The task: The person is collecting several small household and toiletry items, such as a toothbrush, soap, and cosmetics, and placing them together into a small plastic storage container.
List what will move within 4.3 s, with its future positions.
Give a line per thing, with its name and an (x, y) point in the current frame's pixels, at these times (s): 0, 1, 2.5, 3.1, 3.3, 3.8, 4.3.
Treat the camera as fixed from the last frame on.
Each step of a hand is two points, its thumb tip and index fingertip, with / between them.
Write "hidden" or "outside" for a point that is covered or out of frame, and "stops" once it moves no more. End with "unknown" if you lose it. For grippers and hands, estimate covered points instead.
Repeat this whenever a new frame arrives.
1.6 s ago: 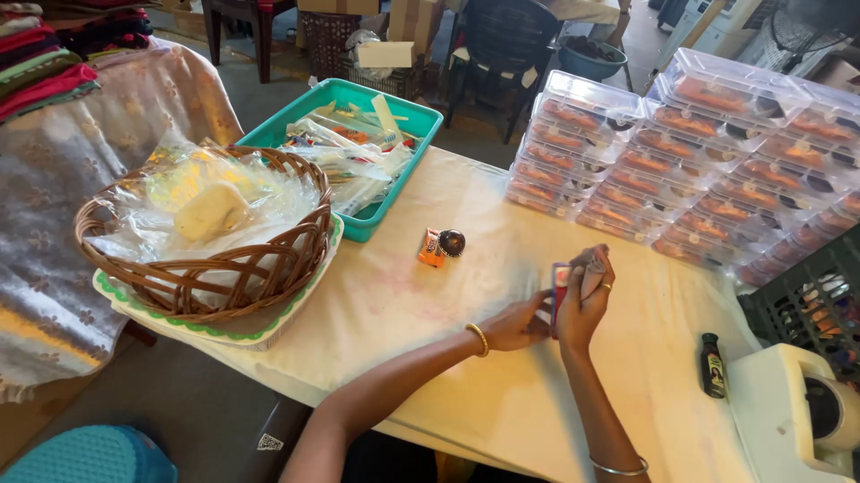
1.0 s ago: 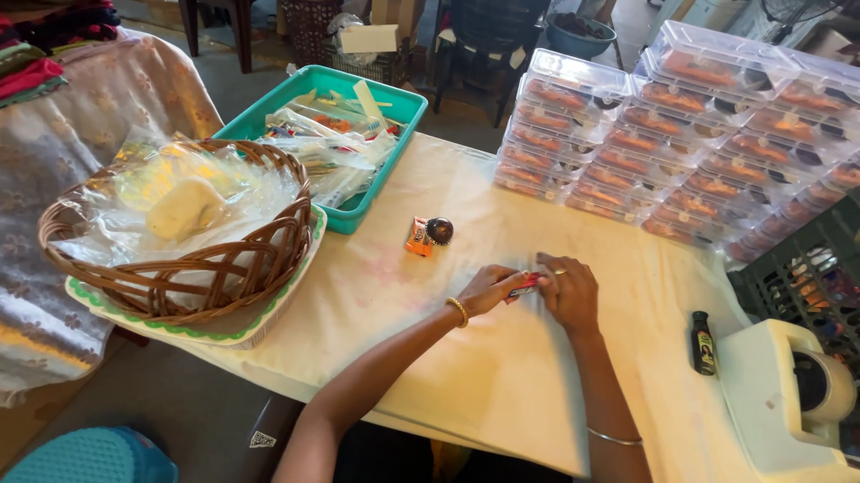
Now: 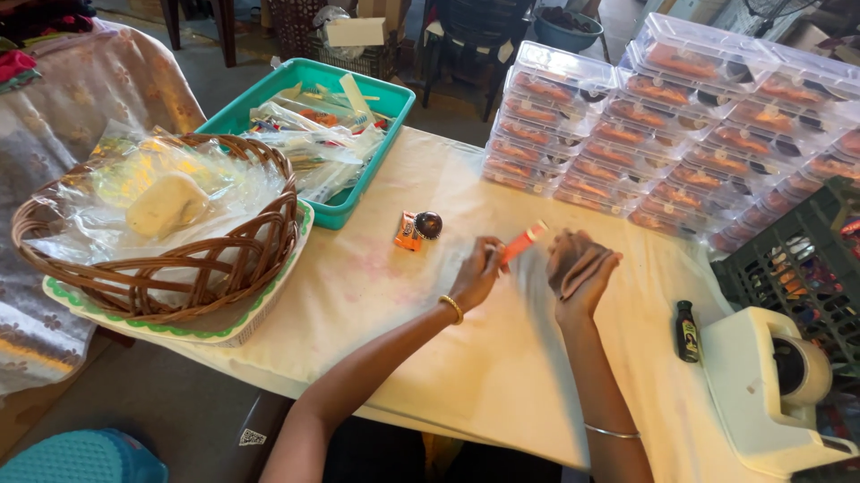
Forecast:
small blue and red toothpaste box: (521, 243) (549, 270) (562, 265) (511, 252) (516, 260) (513, 257) (502, 249)
brown wiping cloth: (575, 264) (554, 264) (562, 262) (520, 272) (528, 268) (522, 265) (520, 267)
left hand: (506, 251)/(503, 250) (525, 268)/(522, 299) (522, 283)/(520, 271) (518, 261)/(508, 245) (516, 268)/(512, 252) (514, 252)/(509, 271) (500, 237)/(498, 247)
right hand: (618, 245)/(565, 233) (547, 246)/(549, 247) (577, 241)/(567, 252) (496, 275)/(511, 258) (517, 269)/(528, 258) (525, 275)/(526, 255) (517, 274)/(527, 253)

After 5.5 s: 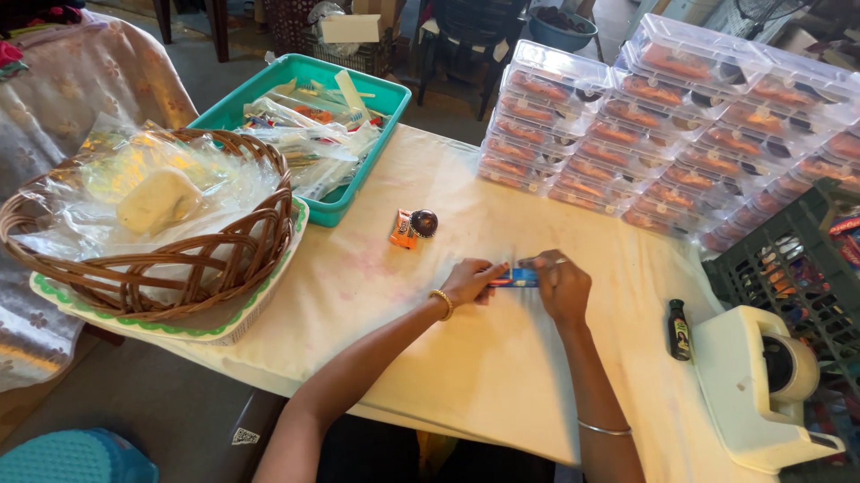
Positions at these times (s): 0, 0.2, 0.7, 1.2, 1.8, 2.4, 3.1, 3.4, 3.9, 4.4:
small blue and red toothpaste box: (515, 278) (511, 273) (496, 257) (509, 254) (502, 262) (506, 258) (508, 266) (498, 247) (509, 264) (501, 245)
brown wiping cloth: (535, 264) (528, 272) (509, 271) (527, 267) (515, 274) (524, 269) (516, 273) (514, 270) (542, 271) (528, 259)
left hand: (505, 267)/(496, 280) (508, 265)/(501, 261) (499, 244)/(484, 243) (509, 260)/(502, 253) (496, 260)/(498, 248) (496, 257)/(504, 241) (505, 268)/(506, 253) (482, 242)/(488, 224) (495, 257)/(495, 256) (507, 262)/(501, 242)
right hand: (547, 249)/(541, 257) (516, 268)/(525, 270) (491, 277)/(513, 257) (524, 270)/(533, 252) (510, 279)/(520, 264) (518, 274)/(528, 261) (514, 275)/(519, 257) (495, 272)/(516, 257) (518, 262)/(539, 251) (528, 245)/(524, 241)

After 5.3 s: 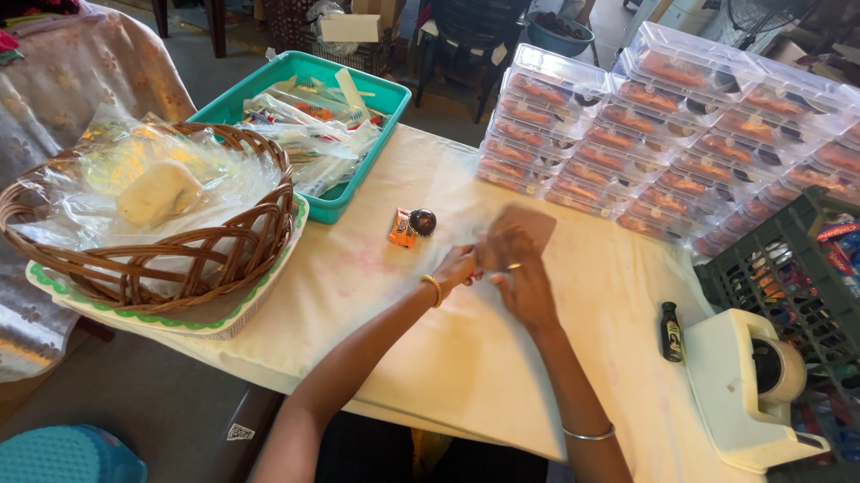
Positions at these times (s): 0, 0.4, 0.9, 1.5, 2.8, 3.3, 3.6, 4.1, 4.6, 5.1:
small blue and red toothpaste box: (476, 272) (498, 282) (510, 288) hidden (501, 279) (536, 275) (541, 265) (538, 279) (540, 276) (547, 268)
brown wiping cloth: (519, 235) (504, 267) (516, 277) (492, 273) (531, 268) (552, 266) (520, 256) (555, 264) (556, 268) (548, 268)
left hand: (483, 242)/(487, 260) (505, 269)/(499, 280) (504, 291)/(507, 273) (491, 246)/(486, 245) (485, 259)/(479, 280) (515, 287)/(521, 266) (511, 290)/(531, 276) (516, 308)/(526, 284) (526, 292)/(522, 280) (514, 274)/(515, 298)
right hand: (501, 266)/(515, 231) (508, 266)/(512, 258) (522, 252)/(514, 287) (471, 294)/(491, 259) (521, 259)/(529, 258) (575, 246)/(542, 257) (572, 261)/(538, 247) (566, 253)/(551, 254) (582, 250)/(564, 250) (567, 246)/(551, 251)

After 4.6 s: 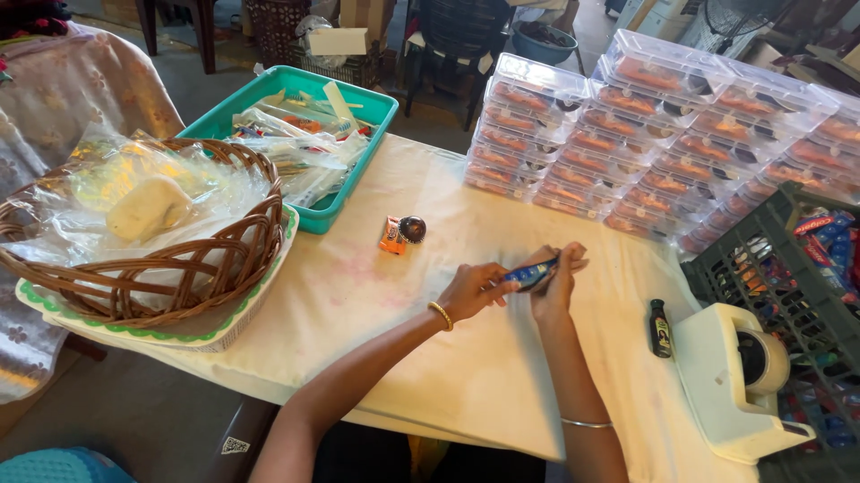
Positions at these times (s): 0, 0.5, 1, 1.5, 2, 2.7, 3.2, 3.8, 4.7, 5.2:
small blue and red toothpaste box: (529, 275) (536, 267) (535, 278) (501, 259) (494, 266) (519, 300) (505, 263) (504, 258) (451, 220) (439, 223)
brown wiping cloth: (546, 267) (538, 267) (542, 269) (516, 263) (507, 267) (515, 275) (523, 270) (536, 264) (660, 325) (648, 329)
small dark bottle with green and yellow label: (658, 329) (658, 329) (658, 329) (658, 329) (658, 329) (658, 329) (658, 329) (658, 329) (658, 329) (649, 345)
left hand: (516, 291)/(512, 279) (505, 274)/(506, 298) (504, 280)/(505, 306) (494, 258)/(497, 243) (500, 271)/(498, 256) (500, 278)/(521, 264) (482, 254)/(490, 235) (496, 254)/(498, 246) (454, 236)/(445, 225) (443, 251)/(432, 217)
right hand: (570, 249)/(552, 250) (555, 245)/(540, 250) (575, 253)/(549, 258) (504, 274)/(520, 258) (504, 272)/(511, 254) (490, 293)/(500, 280) (524, 247)/(511, 253) (524, 253)/(530, 247) (627, 276)/(660, 276) (622, 302)/(656, 301)

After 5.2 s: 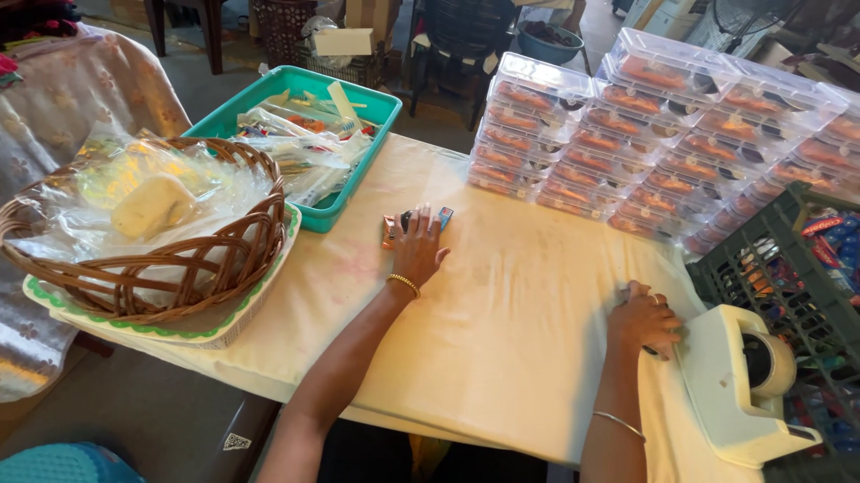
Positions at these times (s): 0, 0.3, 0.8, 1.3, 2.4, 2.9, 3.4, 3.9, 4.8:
brown wiping cloth: (653, 329) (565, 273) (536, 260) (477, 258) (521, 269) (514, 272) (509, 272) (494, 249) (539, 275)
small dark bottle with green and yellow label: (652, 342) (600, 319) (488, 270) (481, 280) (507, 279) (495, 280) (495, 271) (504, 269) (521, 266)
left hand: (446, 249)/(436, 215) (484, 280)/(482, 253) (495, 277)/(491, 260) (480, 264)/(484, 277) (498, 286)/(495, 272) (495, 288)/(489, 276) (488, 285)/(486, 265) (479, 275)/(474, 245) (491, 276)/(490, 260)
right hand: (627, 301)/(662, 301) (562, 280)/(575, 276) (545, 247)/(534, 251) (487, 268)/(492, 248) (524, 256)/(529, 267) (519, 261)/(526, 263) (505, 265)/(514, 263) (476, 273)/(480, 257) (563, 249)/(531, 255)

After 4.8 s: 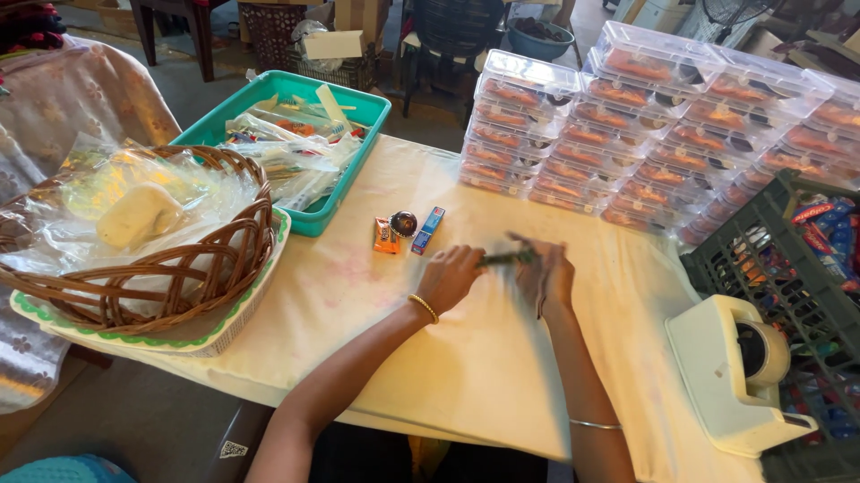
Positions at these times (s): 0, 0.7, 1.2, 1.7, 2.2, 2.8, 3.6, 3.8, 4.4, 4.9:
brown wiping cloth: (532, 268) (525, 260) (498, 265) (513, 268) (514, 273) (524, 266) (559, 246) (530, 234) (482, 265) (478, 269)
small dark bottle with green and yellow label: (505, 258) (529, 280) (465, 230) (435, 218) (441, 221) (432, 218) (457, 228) (468, 238) hidden hidden
left hand: (483, 271)/(482, 255) (508, 313)/(515, 273) (468, 249)/(468, 249) (443, 234)/(445, 237) (449, 238)/(450, 240) (440, 234)/(442, 237) (463, 245)/(458, 243) (468, 251)/(467, 251) (473, 270)/(475, 276) (469, 256)/(468, 255)
right hand: (555, 241)/(523, 248) (568, 251)/(530, 237) (492, 258)/(500, 246) (509, 267)/(550, 252) (527, 267)/(533, 261) (553, 254)/(553, 251) (556, 235)/(568, 247) (531, 237)/(536, 243) (473, 270)/(479, 254) (478, 253)/(486, 243)

